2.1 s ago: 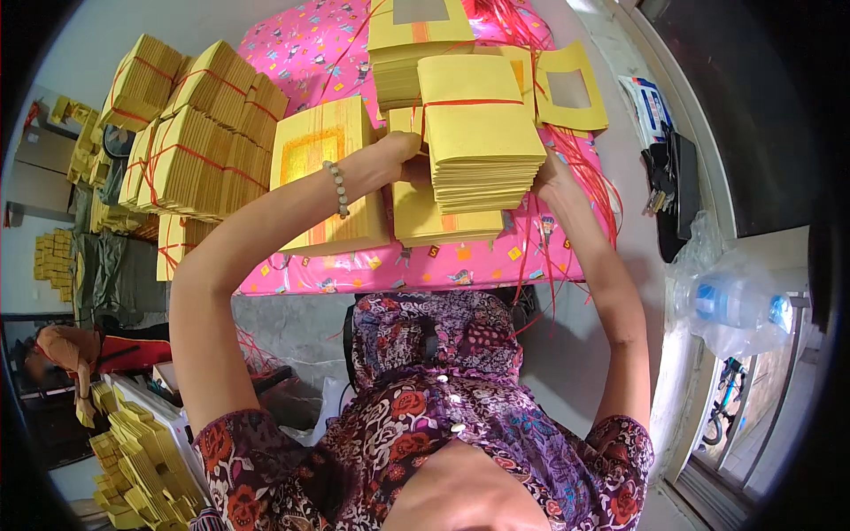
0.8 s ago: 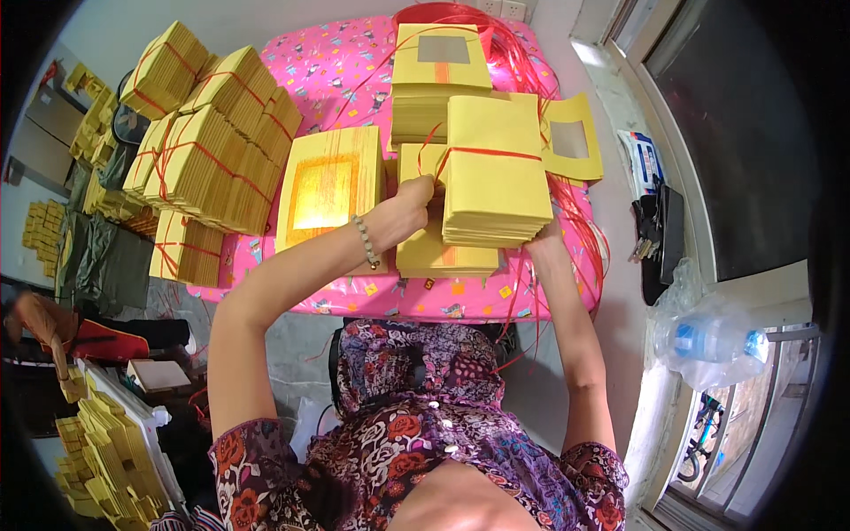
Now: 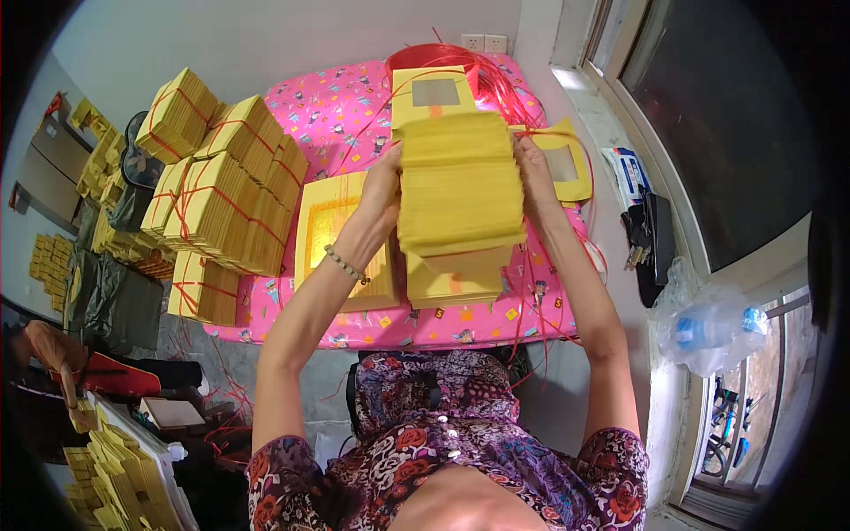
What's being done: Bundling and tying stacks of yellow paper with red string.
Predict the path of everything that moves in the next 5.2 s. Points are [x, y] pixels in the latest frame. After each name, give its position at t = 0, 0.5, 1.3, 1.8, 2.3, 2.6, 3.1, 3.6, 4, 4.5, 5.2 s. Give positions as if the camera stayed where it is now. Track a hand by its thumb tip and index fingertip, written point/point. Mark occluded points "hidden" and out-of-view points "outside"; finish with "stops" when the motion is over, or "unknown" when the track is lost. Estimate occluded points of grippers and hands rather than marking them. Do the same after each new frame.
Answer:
stack of folded yellow paper: [460, 186] [454, 202] [450, 199] [454, 200] [457, 202] [456, 204] [456, 202] [454, 205] [448, 207] stops
length of red string: [529, 131] [467, 137] [446, 140] [437, 128] [453, 139] [459, 142] [460, 162] [454, 171] [449, 169] stops
left hand: [405, 146]/[426, 141] [379, 144]/[402, 140] [410, 160]/[420, 167] [446, 158]/[451, 156] [463, 140]/[459, 155] [462, 140]/[463, 150] [442, 157]/[442, 155] [425, 170]/[432, 168] [423, 169]/[430, 167] [422, 169]/[427, 168] [423, 127]/[416, 131]
right hand: [510, 136]/[493, 136] [479, 133]/[469, 139] [473, 151]/[467, 158] [449, 134]/[445, 131] [487, 121]/[482, 122] [489, 143]/[481, 157] [493, 145]/[490, 157] [491, 157]/[489, 167] [509, 156]/[510, 165] [491, 256]/[484, 261] [470, 255]/[462, 260]

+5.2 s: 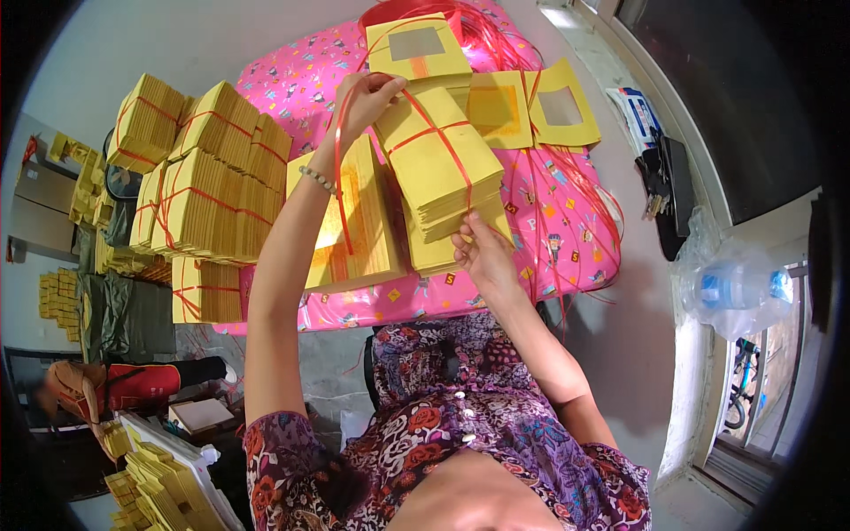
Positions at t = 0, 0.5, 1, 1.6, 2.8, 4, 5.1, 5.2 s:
stack of folded yellow paper: [441, 157] [442, 159] [442, 147] [453, 162] [470, 175] [473, 197] stops
length of red string: [436, 129] [439, 130] [422, 118] [452, 128] [473, 163] [471, 189] [492, 176] [474, 177]
left hand: [404, 80]/[397, 86] [412, 92]/[410, 100] [388, 90]/[395, 102] [411, 113]/[413, 118] [383, 154]/[398, 149] [514, 151]/[514, 156] [496, 149]/[513, 142] [493, 151]/[503, 144]
right hand: [474, 213]/[467, 219] [470, 212]/[461, 217] [503, 190]/[491, 196] [509, 193]/[503, 196] [551, 165]/[548, 162] [506, 132]/[508, 122] [519, 145]/[513, 145] [528, 145]/[527, 144]

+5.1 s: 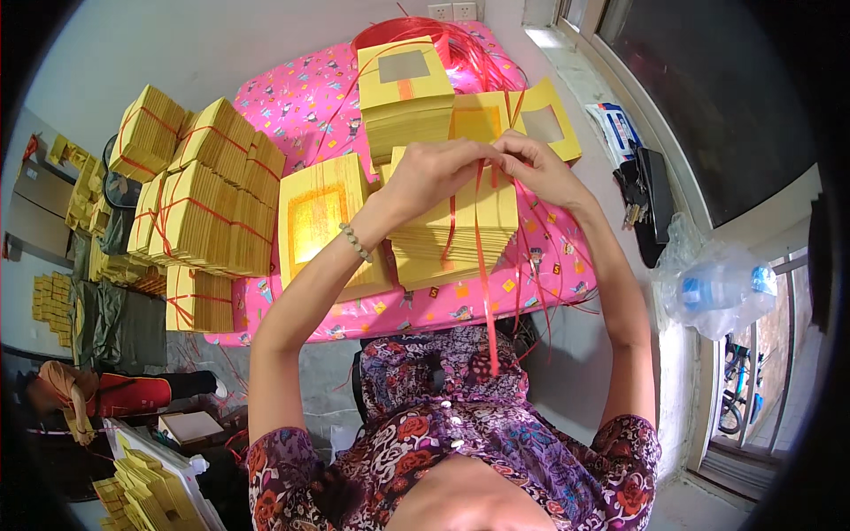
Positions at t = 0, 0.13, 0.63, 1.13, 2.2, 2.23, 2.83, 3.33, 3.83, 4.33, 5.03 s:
length of red string: [473, 192] [455, 193] [461, 174] [469, 177] [470, 184] [470, 184] [467, 186] [468, 188] [466, 195] [465, 187] [465, 180]
left hand: [476, 167]/[492, 160] [474, 168]/[483, 162] [466, 155]/[474, 162] [486, 154]/[493, 164] [470, 162]/[470, 169] [471, 162]/[471, 169] [484, 165]/[484, 174] [479, 181]/[481, 178] [476, 177]/[485, 171] [474, 180]/[480, 169] [453, 185]/[446, 182]
right hand: [498, 162]/[493, 163] [506, 162]/[507, 161] [525, 177]/[531, 175] [519, 173]/[523, 172] [525, 180]/[530, 177] [525, 177]/[530, 173] [493, 167]/[504, 162] [491, 182]/[496, 176] [494, 173]/[483, 164] [491, 171]/[484, 169] [509, 176]/[518, 172]

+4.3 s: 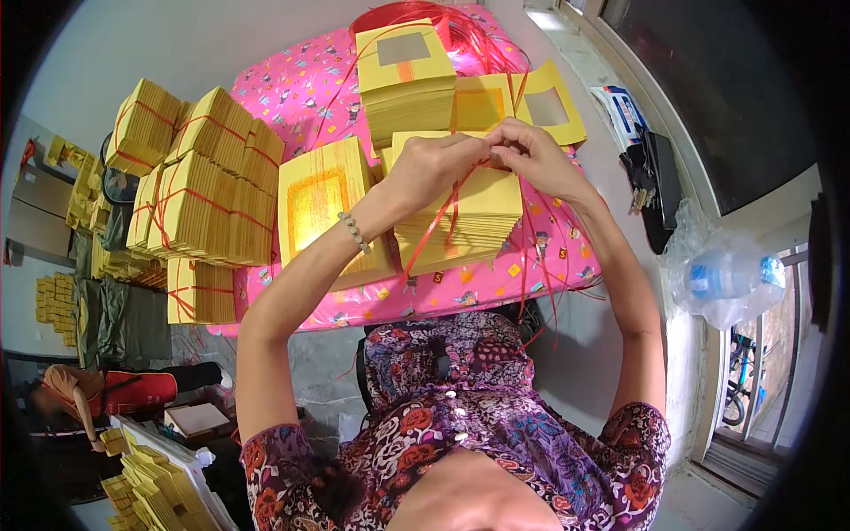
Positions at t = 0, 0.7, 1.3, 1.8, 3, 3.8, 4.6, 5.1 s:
stack of folded yellow paper: [458, 198] [458, 198] [452, 186] [459, 167] [450, 181] [445, 189] stops
length of red string: [467, 170] [468, 162] [457, 165] [461, 110] [446, 170] [445, 162] [435, 169] [436, 169]
left hand: [477, 162]/[483, 151] [455, 168]/[447, 164] [376, 178]/[399, 173] [362, 122]/[400, 138] [443, 139]/[457, 154] [438, 148]/[402, 126] [435, 149]/[412, 133] [436, 152]/[414, 137]
right hand: [494, 153]/[487, 151] [513, 158]/[522, 154] [518, 204]/[515, 171] [552, 139]/[532, 138] [466, 252]/[473, 187] [436, 137]/[421, 129] [434, 147]/[423, 137] [436, 146]/[425, 136]

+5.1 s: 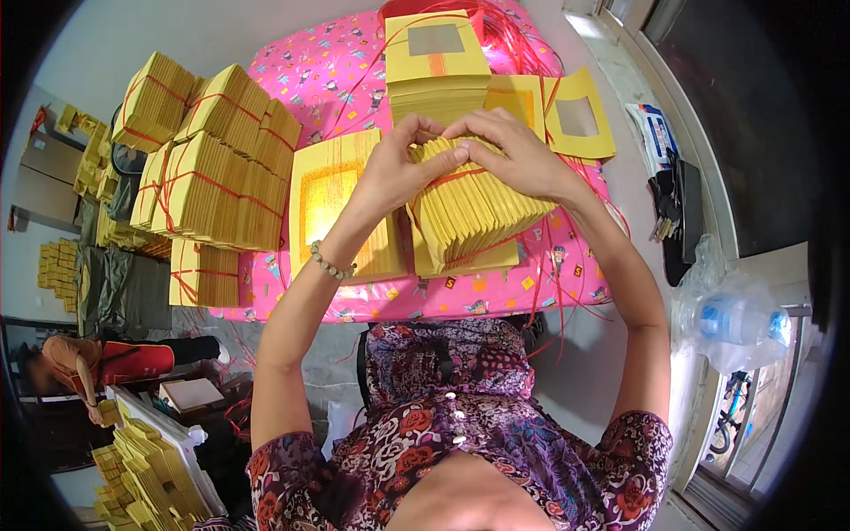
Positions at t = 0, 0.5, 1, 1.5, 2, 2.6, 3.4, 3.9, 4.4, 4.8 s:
stack of folded yellow paper: [478, 203] [461, 171] [462, 173] [461, 171] [460, 170] [478, 190] [470, 195] [470, 195] [471, 193] [464, 181]
length of red string: [462, 174] [473, 161] [467, 169] [466, 169] [465, 167] [474, 164] [458, 172] [465, 173] [470, 169] [473, 167]
left hand: [464, 156]/[441, 136] [483, 240]/[491, 196] [480, 234]/[482, 204] [480, 232]/[482, 206] [477, 231]/[481, 205] [453, 204]/[455, 161] [431, 207]/[440, 169] [436, 211]/[459, 177] [441, 213]/[462, 178] [456, 252]/[474, 205]
right hand: [464, 150]/[453, 137] [499, 237]/[503, 195] [494, 228]/[497, 202] [494, 222]/[497, 196] [495, 226]/[495, 200] [458, 130]/[450, 114] [441, 142]/[437, 141] [440, 145]/[441, 142] [445, 142]/[440, 137] [505, 156]/[496, 121]

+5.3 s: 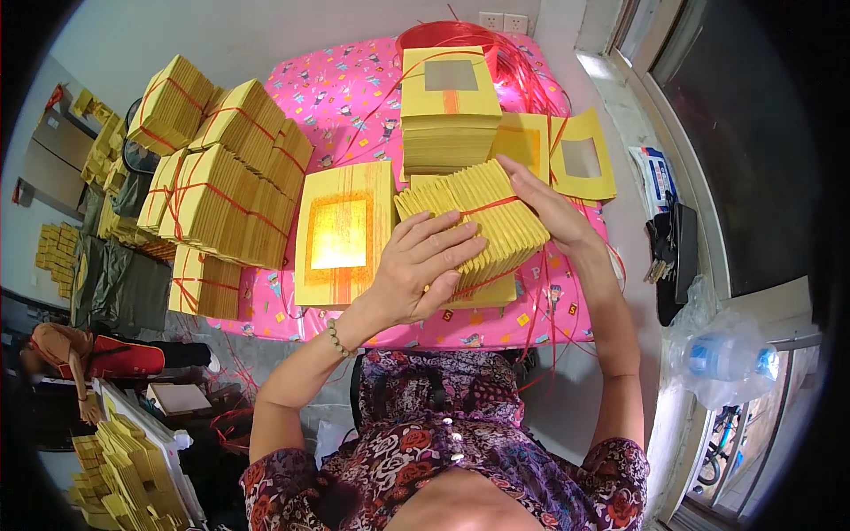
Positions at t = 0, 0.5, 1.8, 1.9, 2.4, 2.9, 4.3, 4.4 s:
stack of folded yellow paper: [474, 222] [473, 222] [373, 201] [350, 214] [281, 170] [133, 205] [140, 179] [141, 180]
length of red string: [483, 207] [483, 202] [378, 181] [348, 194] [266, 156] [115, 208] [134, 154] [137, 154]
right hand: [510, 179]/[494, 162] [513, 170]/[489, 163] [447, 265]/[498, 161] [461, 246]/[477, 171] [347, 177]/[338, 159] [193, 158]/[217, 114] [473, 224]/[470, 213] [468, 231]/[465, 220]

